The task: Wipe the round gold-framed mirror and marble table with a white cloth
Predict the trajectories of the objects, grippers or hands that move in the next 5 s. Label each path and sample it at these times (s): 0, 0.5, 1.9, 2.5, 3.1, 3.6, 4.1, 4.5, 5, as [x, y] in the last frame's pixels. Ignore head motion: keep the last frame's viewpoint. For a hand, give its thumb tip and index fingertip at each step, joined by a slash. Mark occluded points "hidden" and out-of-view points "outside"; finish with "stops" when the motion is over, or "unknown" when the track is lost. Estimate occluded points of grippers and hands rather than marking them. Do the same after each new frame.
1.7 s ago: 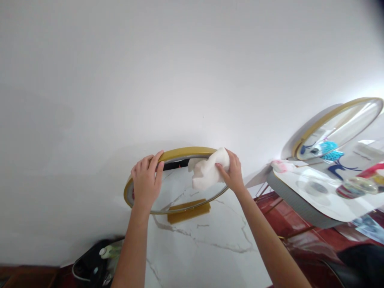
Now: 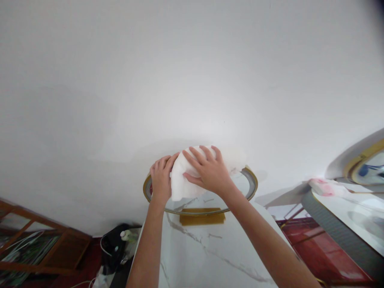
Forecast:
white cloth: [195, 170] [186, 171] hidden [183, 232] [190, 248] [198, 243] [225, 242] [212, 241] [222, 240]
left hand: [174, 167]/[177, 153] [151, 177]/[152, 167] [144, 182]/[148, 171] [145, 182]/[148, 171] [157, 214]/[149, 206] [182, 239]/[184, 221] [182, 241]/[186, 221] [180, 240]/[187, 222] [179, 240]/[187, 221]
right hand: [186, 174]/[184, 152] [180, 174]/[175, 155] unknown

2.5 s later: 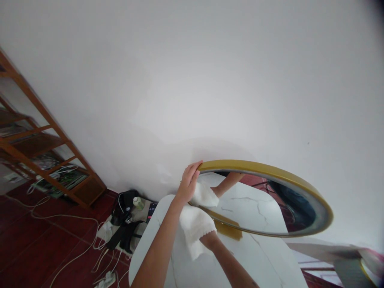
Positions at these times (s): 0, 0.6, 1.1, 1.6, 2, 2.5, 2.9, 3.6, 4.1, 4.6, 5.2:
white cloth: [196, 228] [200, 246] [209, 246] [237, 261] [224, 252] [235, 257] [215, 260] [229, 258] [226, 276] [215, 278] [208, 253]
left hand: [198, 171]/[202, 162] [184, 202]/[178, 191] [194, 234]/[199, 218] [193, 235]/[201, 219] [191, 233]/[202, 220] [190, 233]/[202, 220] [192, 232]/[202, 220] [192, 234]/[202, 220] [197, 239]/[204, 226] [202, 280]/[211, 264] [197, 251]/[206, 239]
right hand: [196, 227]/[195, 221] [200, 237]/[203, 222] [204, 244]/[208, 224] [233, 254]/[240, 240] [217, 242]/[224, 228] [225, 250]/[234, 238] [207, 261]/[211, 241] [220, 253]/[225, 237] [217, 272]/[226, 255] outside/[229, 266] [209, 260]/[222, 245]

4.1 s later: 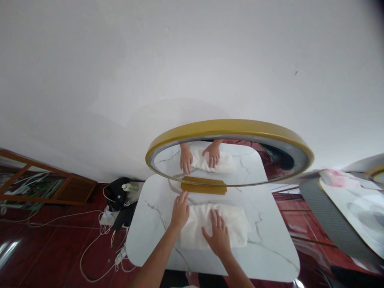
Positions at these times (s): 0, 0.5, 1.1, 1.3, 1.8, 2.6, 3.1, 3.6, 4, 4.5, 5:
white cloth: [214, 226] [204, 231] [197, 214] [196, 233] [197, 243] [179, 219] [157, 201] [157, 191] [154, 223] [160, 243] [182, 244]
left hand: [185, 207]/[190, 194] [194, 236]/[199, 223] [187, 216]/[193, 204] [184, 237]/[193, 222] [186, 250]/[193, 233] [168, 226]/[176, 210] [147, 207]/[155, 192] [151, 194]/[156, 182] [143, 232]/[150, 212] [149, 252]/[156, 231] [169, 251]/[178, 230]
right hand: [206, 226]/[213, 211] [208, 237]/[216, 218] [199, 219]/[209, 204] [200, 240]/[210, 222] [203, 249]/[210, 230] [183, 224]/[191, 207] [162, 206]/[169, 190] [162, 196]/[170, 183] [159, 230]/[164, 211] [163, 251]/[165, 226] [187, 257]/[188, 233]

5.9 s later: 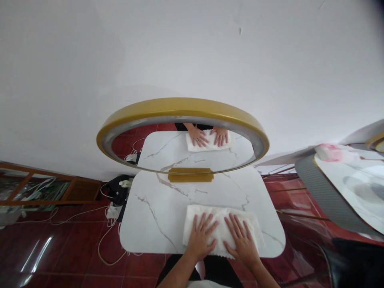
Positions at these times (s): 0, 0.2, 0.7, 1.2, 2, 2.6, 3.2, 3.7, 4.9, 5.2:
white cloth: [222, 230] [218, 218] [213, 204] [238, 216] [244, 182] [253, 216] [230, 231] [189, 233] [187, 218] [189, 235]
left hand: [216, 241]/[217, 223] [212, 227]/[213, 212] [208, 209]/[209, 196] [234, 224]/[236, 208] [239, 188]/[240, 176] [248, 223]/[249, 208] [224, 240]/[226, 222] [182, 243]/[184, 226] [183, 227]/[185, 211] [179, 247]/[184, 229]
right hand: [227, 239]/[226, 220] [222, 226]/[222, 208] [216, 210]/[217, 193] [243, 225]/[245, 208] [245, 186]/[248, 172] [253, 222]/[258, 205] [231, 235]/[237, 219] [192, 238]/[192, 220] [192, 225]/[192, 210] [195, 248]/[195, 229]

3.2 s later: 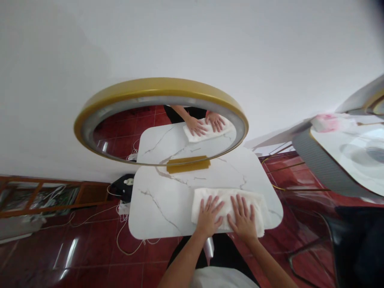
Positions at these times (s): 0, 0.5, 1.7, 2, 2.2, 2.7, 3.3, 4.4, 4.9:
white cloth: [228, 210] [190, 217] [187, 204] [191, 219] [191, 213] [188, 190] [177, 201] [152, 184] [150, 178]
left hand: [223, 219]/[224, 203] [185, 226]/[185, 212] [184, 212]/[185, 198] [183, 231]/[186, 214] [183, 224]/[185, 209] [182, 197]/[186, 184] [170, 207]/[172, 195] [147, 186]/[150, 176] [148, 179]/[150, 169]
right hand: [230, 214]/[233, 199] [194, 221]/[192, 205] [193, 210]/[191, 196] [198, 229]/[196, 213] [196, 222]/[194, 207] [194, 194]/[191, 181] [182, 206]/[179, 192] [155, 188]/[157, 174] [153, 180]/[156, 168]

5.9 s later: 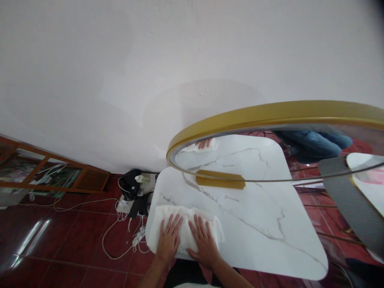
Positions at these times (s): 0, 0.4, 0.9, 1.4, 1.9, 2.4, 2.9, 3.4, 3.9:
white cloth: [185, 230] [215, 230] [227, 217] [229, 216] [238, 208] [232, 201] [238, 201] [236, 199] [223, 206]
left hand: [175, 234]/[183, 220] [203, 232]/[211, 220] [212, 215]/[214, 202] [214, 216]/[214, 203] [210, 197]/[213, 185] [209, 195]/[212, 183] [208, 195]/[212, 183] [208, 196]/[212, 183] [204, 195]/[206, 182]
right hand: [189, 250]/[191, 223] [216, 249]/[219, 227] [229, 227]/[233, 209] [220, 216]/[228, 202] [240, 207]/[238, 198] [230, 197]/[225, 186] [238, 197]/[236, 185] [241, 194]/[238, 183] [220, 202]/[215, 189]

